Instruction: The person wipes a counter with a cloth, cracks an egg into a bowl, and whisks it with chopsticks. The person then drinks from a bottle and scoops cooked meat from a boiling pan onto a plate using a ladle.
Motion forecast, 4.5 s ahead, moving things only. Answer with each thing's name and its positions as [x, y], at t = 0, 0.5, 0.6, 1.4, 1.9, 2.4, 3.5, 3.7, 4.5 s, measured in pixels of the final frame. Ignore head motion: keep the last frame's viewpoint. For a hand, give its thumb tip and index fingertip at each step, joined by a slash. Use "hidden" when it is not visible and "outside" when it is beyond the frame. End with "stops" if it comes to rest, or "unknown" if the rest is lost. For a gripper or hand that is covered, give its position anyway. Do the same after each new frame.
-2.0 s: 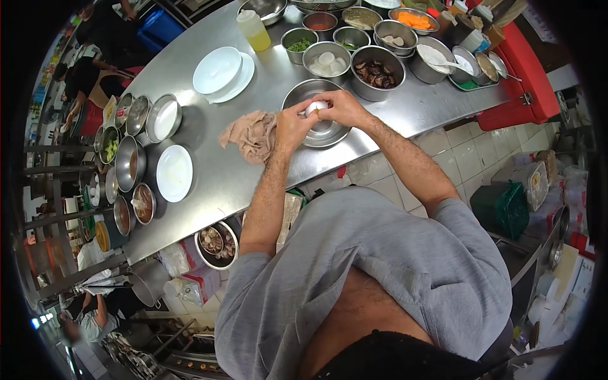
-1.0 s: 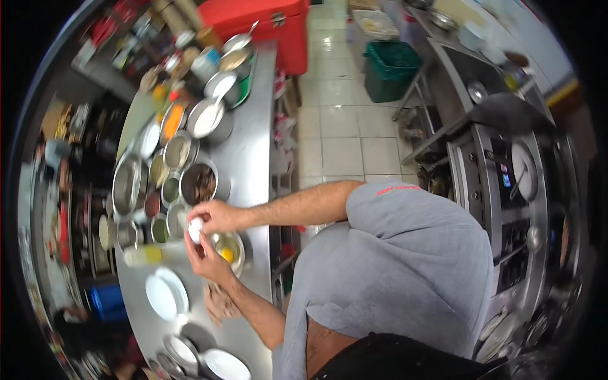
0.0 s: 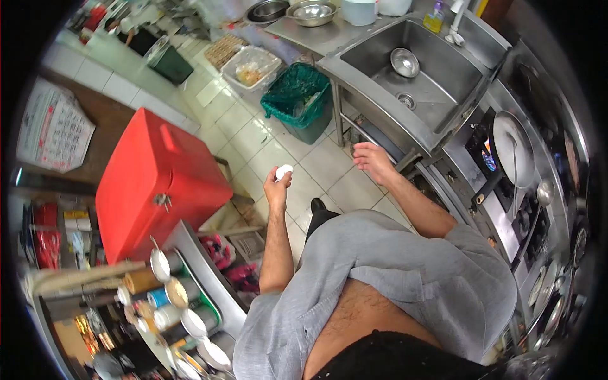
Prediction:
wooden chopsticks: hidden hidden hidden hidden hidden [436, 34] [428, 57] [439, 74] [344, 346]
left hand: [288, 172]/[276, 166] [293, 49]/[281, 41] [316, 30]/[308, 21] outside [442, 29]/[440, 33] [432, 20]/[432, 23] [398, 53]/[399, 50] [404, 90]/[408, 87] [382, 240]/[388, 242]
right hand: [357, 151]/[355, 148] [385, 72]/[386, 71] [404, 60]/[405, 59] [455, 37]/[462, 41] [441, 31]/[433, 34] [453, 68]/[458, 68] [409, 52]/[408, 57] [415, 79]/[412, 83] [326, 341]/[333, 344]

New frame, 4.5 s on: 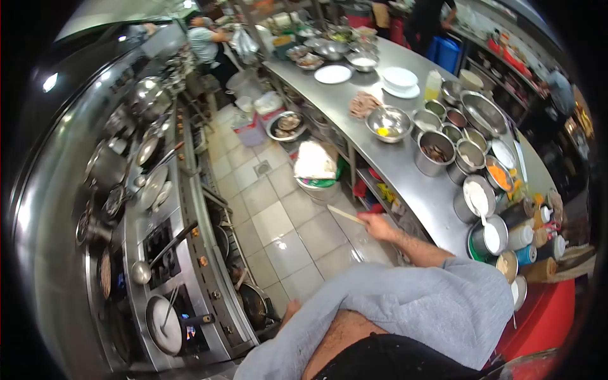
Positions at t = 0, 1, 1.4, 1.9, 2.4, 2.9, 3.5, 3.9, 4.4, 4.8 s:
wooden chopsticks: [348, 216] [394, 123] [390, 121] [392, 123] [392, 121] [393, 121] [379, 130] [396, 122] [388, 124] [382, 131]
left hand: [305, 296]/[299, 293] [376, 140]/[372, 125] [372, 135]/[370, 124] [369, 133]/[366, 123] stops
right hand: [365, 224]/[358, 219] [402, 131]/[401, 132] [399, 128]/[397, 127] [398, 137]/[397, 134] [393, 133]/[393, 130] [397, 133]/[397, 133] [393, 134]/[392, 133] [394, 136]/[395, 134] [394, 133]/[394, 131] [389, 137]/[390, 134]

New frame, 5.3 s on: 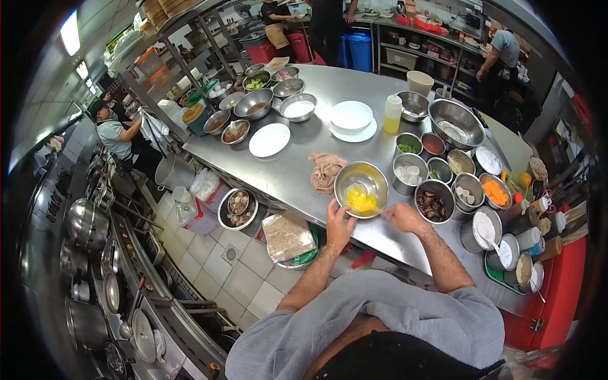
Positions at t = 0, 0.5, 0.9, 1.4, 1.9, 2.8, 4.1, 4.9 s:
steel mixing bowl: [361, 190] [361, 190] [359, 191] [360, 190] [361, 191] [362, 191] [372, 174] [372, 174]
wooden chopsticks: [374, 209] [376, 209] [378, 203] [379, 200] [384, 195] [380, 197] [392, 190] [392, 186]
left hand: [353, 218]/[348, 208] [353, 218]/[348, 209] [353, 219]/[348, 208] [353, 219]/[349, 209] [354, 218]/[350, 208] [354, 220]/[349, 209] [286, 315]/[314, 308] [304, 273]/[311, 267]

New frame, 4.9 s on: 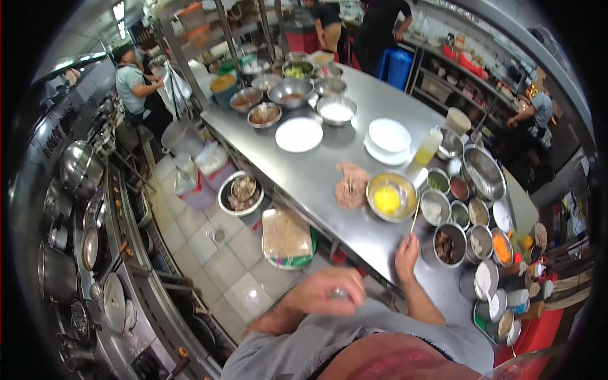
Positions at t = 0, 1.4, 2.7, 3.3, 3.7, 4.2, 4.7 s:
wooden chopsticks: [414, 218] [406, 239] stops
black metal bottle: hidden hidden [429, 273] [493, 336] [498, 342] [510, 356] [516, 368]
left hand: [346, 304]/[352, 298] [323, 223]/[324, 217] [425, 241]/[423, 213] [490, 291]/[513, 288] [494, 303]/[514, 313] [495, 329]/[538, 335] [481, 369]/[528, 371]
right hand: [406, 240]/[409, 232] [368, 266]/[369, 249] [371, 270]/[373, 252] unknown

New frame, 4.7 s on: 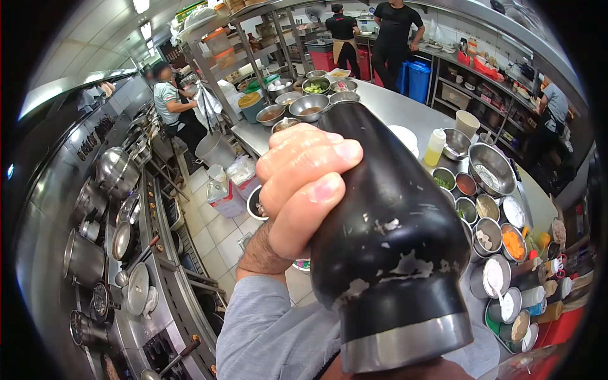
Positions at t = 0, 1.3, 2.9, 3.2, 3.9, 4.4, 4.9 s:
black metal bottle: [389, 236] [369, 230] [309, 216] [287, 213] [245, 202] [272, 242] [325, 247]
left hand: [346, 231]/[333, 179] [360, 168]/[297, 176] [309, 167]/[235, 181] [293, 173]/[216, 189] [268, 168]/[201, 162] [279, 236]/[258, 232] [333, 250]/[320, 238]

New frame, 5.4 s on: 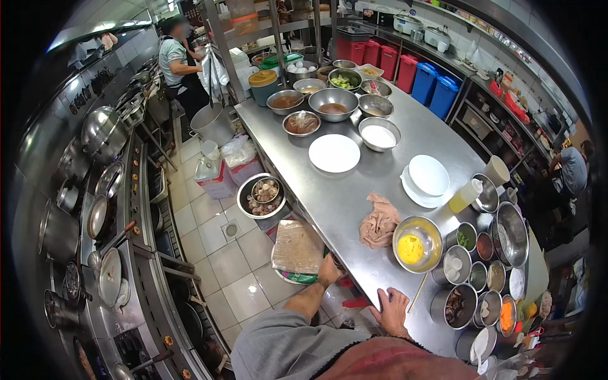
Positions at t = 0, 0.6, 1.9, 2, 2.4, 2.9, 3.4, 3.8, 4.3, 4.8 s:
left hand: [345, 267]/[337, 252] [345, 266]/[338, 252] [344, 248]/[350, 241] [350, 253]/[354, 245] [330, 278]/[320, 260] [286, 347]/[281, 341] unknown

